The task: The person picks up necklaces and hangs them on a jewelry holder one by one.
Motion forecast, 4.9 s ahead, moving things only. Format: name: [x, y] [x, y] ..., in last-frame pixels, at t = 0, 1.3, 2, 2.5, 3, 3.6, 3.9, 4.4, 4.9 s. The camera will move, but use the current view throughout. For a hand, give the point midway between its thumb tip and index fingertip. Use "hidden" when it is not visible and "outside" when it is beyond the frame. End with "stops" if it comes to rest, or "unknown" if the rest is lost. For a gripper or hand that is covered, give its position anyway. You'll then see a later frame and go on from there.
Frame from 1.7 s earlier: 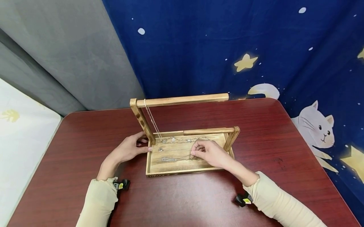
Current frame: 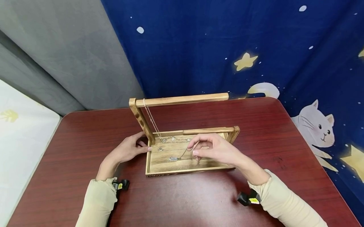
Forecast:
silver chain necklace with long pendant: [185, 152] [187, 148] [194, 147] [206, 144] [210, 137] [230, 129] [241, 129] [249, 126] [246, 118]
right hand: [187, 151] [190, 142] [199, 137] [208, 131] [221, 125] [242, 119] [252, 118] [261, 109] [256, 101]

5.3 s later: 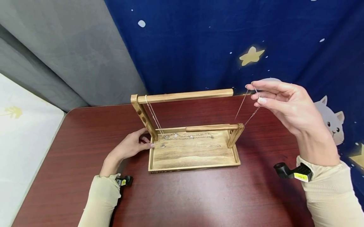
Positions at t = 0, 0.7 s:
silver chain necklace with long pendant: [245, 108] [234, 106]
right hand: [255, 93] [239, 88]

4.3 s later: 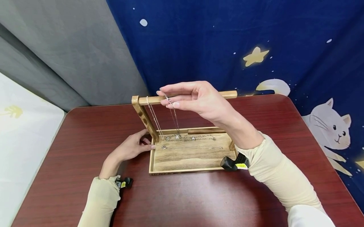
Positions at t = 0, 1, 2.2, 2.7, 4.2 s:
silver chain necklace with long pendant: [173, 116] [167, 121] [166, 117] stops
right hand: [163, 97] [160, 107] [168, 116] [176, 119] [199, 132]

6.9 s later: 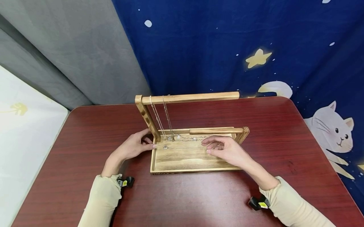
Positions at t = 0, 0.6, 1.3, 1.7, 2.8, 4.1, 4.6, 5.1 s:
right hand: [201, 148] [201, 146] [199, 147] [197, 147] [195, 148] [192, 152] [192, 153] [193, 148]

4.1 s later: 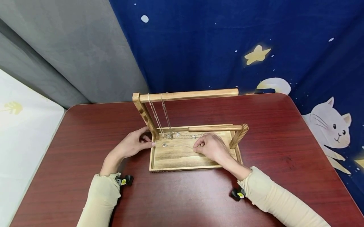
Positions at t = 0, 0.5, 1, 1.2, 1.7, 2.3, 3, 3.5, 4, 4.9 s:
thin necklace with small round pendant: [188, 147] [189, 148] [189, 147] [190, 146] [189, 145] [190, 148] [193, 154] [196, 156] [203, 152] [221, 141]
right hand: [191, 150] [191, 151] [192, 146] [192, 144] [189, 144] [188, 148] [188, 151] [189, 152] [196, 149] [219, 136]

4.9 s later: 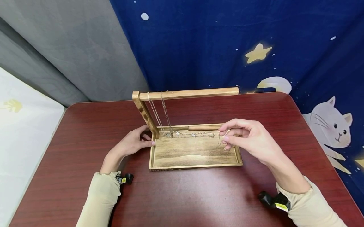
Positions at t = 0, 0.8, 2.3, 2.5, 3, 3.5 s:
thin necklace with small round pendant: [221, 140] [240, 139] [250, 119] [249, 114] [241, 106] [238, 103]
right hand: [219, 135] [237, 130] [251, 110] [249, 106] [241, 96] [237, 91]

